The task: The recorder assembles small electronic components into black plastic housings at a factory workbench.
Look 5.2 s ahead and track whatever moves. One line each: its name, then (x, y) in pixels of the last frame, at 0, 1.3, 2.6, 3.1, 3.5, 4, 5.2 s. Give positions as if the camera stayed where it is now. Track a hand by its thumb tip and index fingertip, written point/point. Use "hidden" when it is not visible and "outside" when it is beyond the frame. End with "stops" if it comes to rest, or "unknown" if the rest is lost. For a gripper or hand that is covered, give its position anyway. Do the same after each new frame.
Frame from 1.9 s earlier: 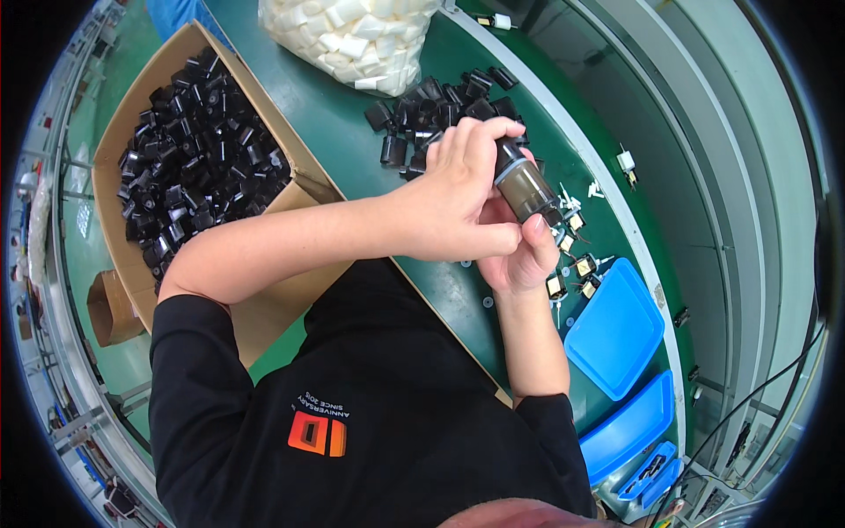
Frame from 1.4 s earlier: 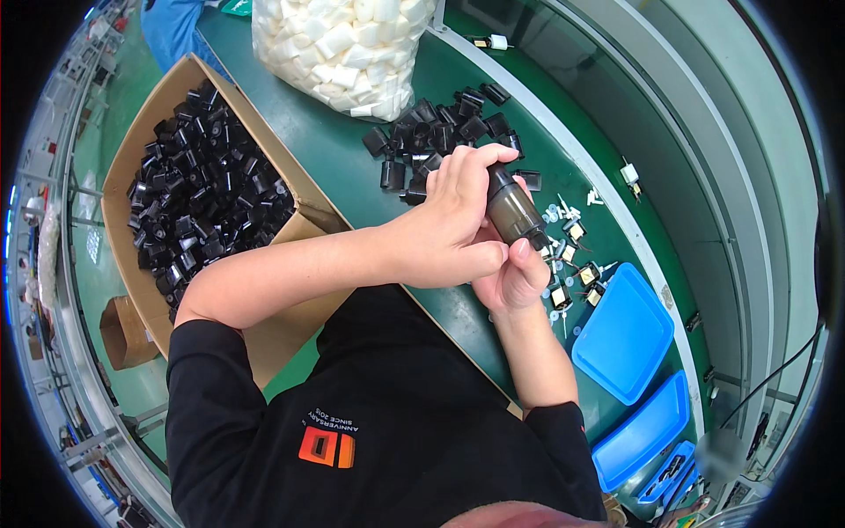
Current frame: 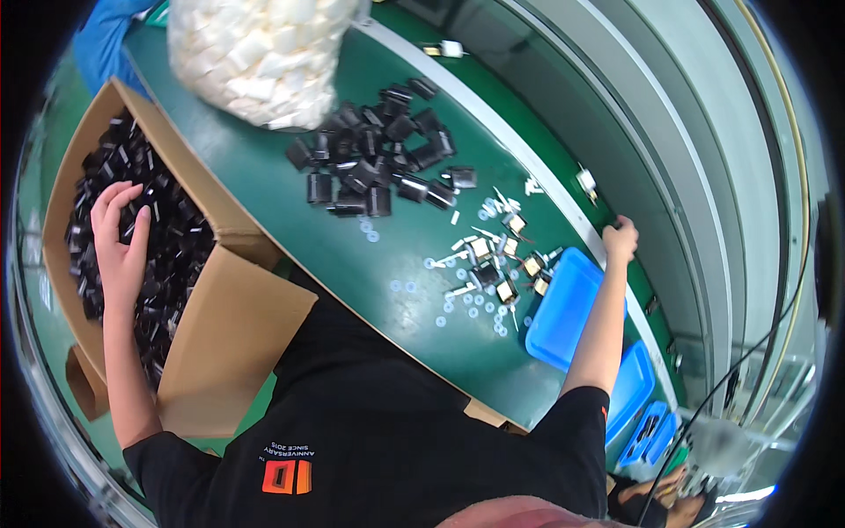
assembled black housing unit: (618, 223) hidden (656, 322) stops
electronic component with white foam: (444, 49) (570, 152) (567, 221) (573, 204) (552, 200) (537, 209) (564, 198)
left hand: (144, 211)/(141, 187) (200, 256)/(204, 231) (370, 154)/(383, 125) (159, 216)/(159, 209) (186, 228)/(172, 222) (200, 218)/(182, 182) (404, 206)/(414, 180)
right hand: (615, 224)/(625, 214) (544, 157)/(552, 127) (536, 239)/(573, 195) (557, 217)/(575, 182) (538, 213)/(554, 177) (519, 228)/(538, 185) (549, 219)/(578, 184)

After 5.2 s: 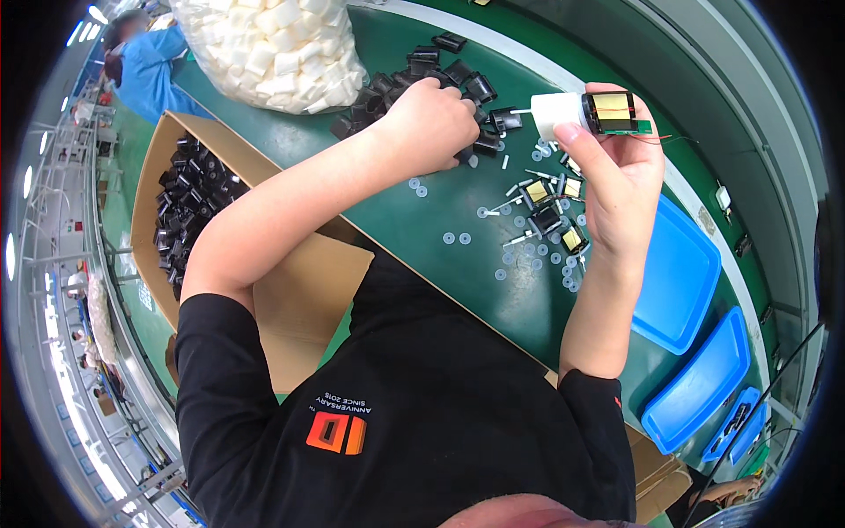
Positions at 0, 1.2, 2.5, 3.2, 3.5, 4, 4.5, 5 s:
electronic component with white foam: (590, 114) (524, 132) hidden hidden hidden (457, 120) (463, 127) hidden
black plastic housing: hidden (420, 128) (424, 161) (419, 170) (399, 162) (438, 134) (430, 131) (665, 123)
left hand: (446, 160)/(450, 133) (462, 157)/(482, 118) (493, 199)/(499, 130) (504, 207)/(508, 134) (488, 197)/(500, 126) (489, 196)/(462, 71) (490, 185)/(473, 99) (303, 153)/(290, 91)
right hand: (563, 134)/(591, 89) (497, 151)/(526, 111) (526, 156)/(487, 133) (529, 166)/(500, 145) (528, 155)/(490, 114) (489, 169)/(474, 99) (491, 167)/(477, 112) (675, 139)/(676, 116)

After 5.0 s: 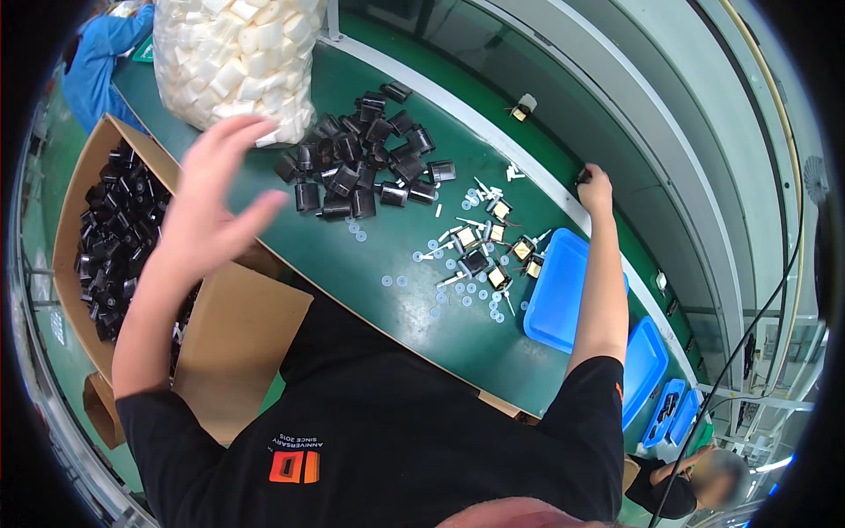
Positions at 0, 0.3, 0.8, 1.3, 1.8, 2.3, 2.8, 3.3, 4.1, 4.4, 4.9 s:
black plastic housing: (584, 176) (590, 191) (601, 219) stops
electronic component with white foam: (523, 108) (523, 108) (537, 105) (579, 148) (529, 201) (471, 181) (450, 176) (448, 181) hidden hidden hidden
black plastic housing: hidden hidden (201, 262) (150, 255) (313, 195) (392, 182) (389, 177) (392, 182) (423, 212) (434, 226) (440, 226)
left hand: (260, 197)/(257, 130) (139, 258)/(135, 246) (205, 271)/(198, 256) (162, 258)/(157, 239) (322, 225)/(331, 179) (396, 208)/(414, 155) (395, 202)/(413, 151) (394, 202)/(410, 158) (422, 243)/(435, 179) (428, 252)/(436, 194) (435, 260)/(446, 190)
right hand: (582, 179)/(585, 159) (571, 141)/(582, 132) (531, 102)/(549, 101) (598, 150)/(605, 131) (545, 212)/(556, 145) (453, 198)/(473, 160) (435, 191)/(458, 161) (435, 196)/(454, 165) (440, 205)/(421, 171) (439, 206)/(420, 189) (450, 206)/(413, 190)

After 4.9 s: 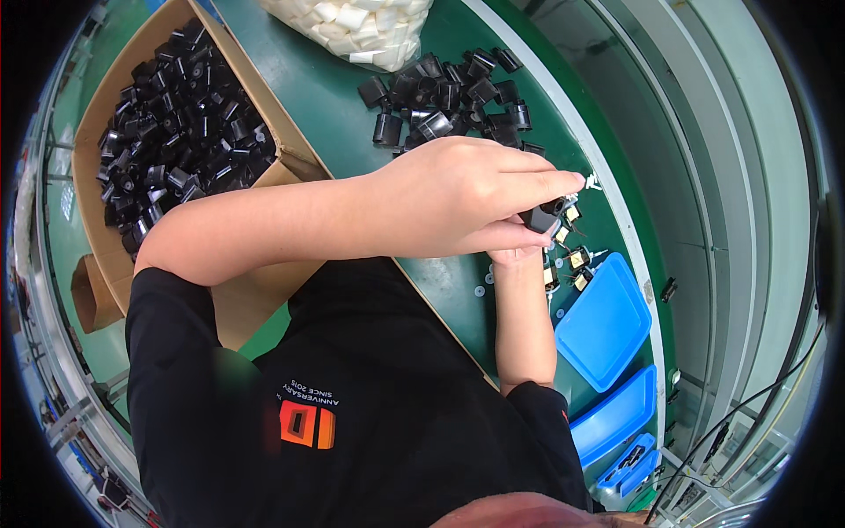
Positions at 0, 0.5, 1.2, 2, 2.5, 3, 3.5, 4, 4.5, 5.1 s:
electronic component with white foam: hidden hidden hidden (498, 144) (508, 133) (513, 140) (518, 143) (512, 139) (522, 173) (635, 159)
black plastic housing: (543, 214) (541, 212) (535, 206) (538, 162) (537, 165) (535, 172) (536, 173) (568, 165) (596, 192) (654, 177)
left hand: (533, 247)/(577, 185) (531, 242)/(577, 181) (526, 236)/(568, 178) (509, 191)/(556, 123) (518, 209)/(522, 115) (517, 205)/(528, 123) (517, 207)/(533, 126) (508, 170)/(533, 124) (501, 183)/(501, 162) (434, 98)/(457, 51)
right hand: (550, 197)/(519, 167) (547, 194)/(530, 171) (550, 205)/(530, 158) (530, 188)/(524, 127) (548, 193)/(513, 124) (547, 204)/(516, 126) (540, 204)/(522, 134) (544, 192)/(550, 134) (528, 191)/(556, 165) (647, 172)/(649, 165)

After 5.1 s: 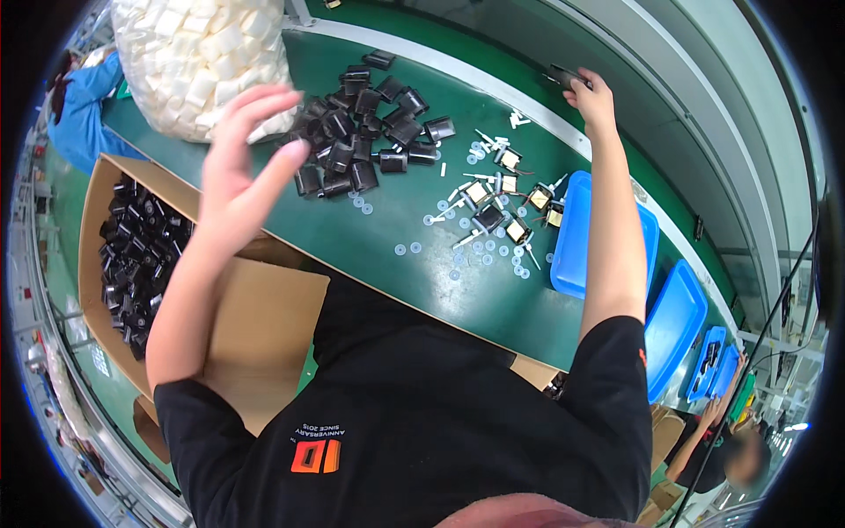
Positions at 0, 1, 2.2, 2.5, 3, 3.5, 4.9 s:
black plastic housing: (572, 81) (674, 166) stops
black and gold electronic component: (508, 158) (513, 163) (530, 118) (593, 113) (631, 135) (543, 182) (532, 167)
white foam sleeve: hidden hidden hidden hidden hidden (422, 109) (444, 150)
left hand: (294, 148)/(289, 100) (382, 182)/(403, 141) unknown
right hand: (572, 80)/(574, 72) (498, 167)/(498, 129) (482, 152)/(492, 120) (518, 142)/(536, 109) (527, 144)/(558, 108) (445, 197)/(476, 143) (463, 185)/(488, 151)

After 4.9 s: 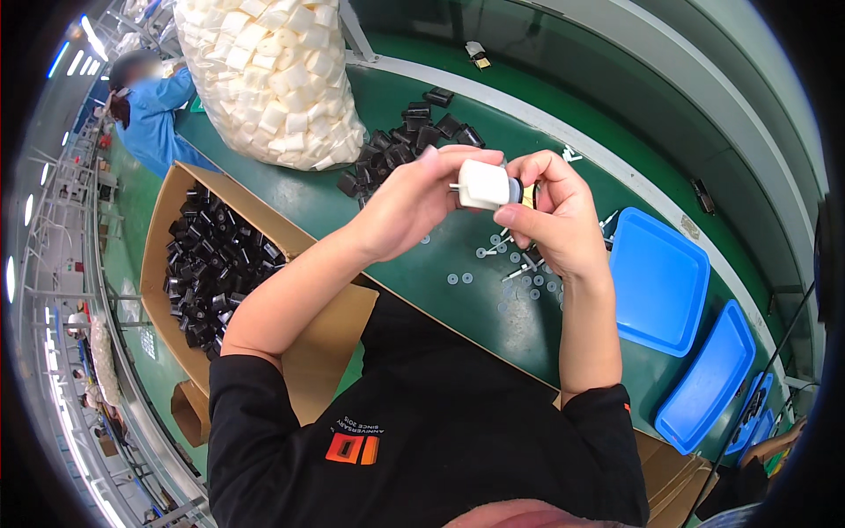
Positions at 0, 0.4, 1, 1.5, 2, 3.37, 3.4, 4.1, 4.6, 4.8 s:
black and gold electronic component: (526, 195) (523, 189) (529, 180) (535, 181) (602, 168) (525, 210) (532, 207) (544, 198) (524, 195) (517, 187)
white foam sleeve: (483, 185) (471, 178) (489, 185) (500, 185) (575, 157) (480, 212) (487, 208) (503, 192) stops
black plastic housing: hidden hidden hidden hidden hidden (420, 209) (432, 207) (458, 194) (457, 202) (455, 200)
left hand: (447, 162)/(489, 148) (467, 211)/(479, 149) (470, 203)/(489, 152) (471, 191)/(496, 169) (220, 225)/(221, 220) (419, 235)/(431, 183) (431, 233)/(445, 182) (465, 214)/(472, 165) (463, 221)/(472, 176) (466, 229)/(472, 168)
right hand: (500, 216)/(523, 185) (505, 206)/(518, 178) (515, 191)/(520, 157) (510, 194)/(518, 152) (585, 175)/(596, 143) (485, 235)/(503, 197) (491, 230)/(509, 193) (505, 211)/(526, 181) (493, 213)/(506, 181) (500, 205)/(501, 168)

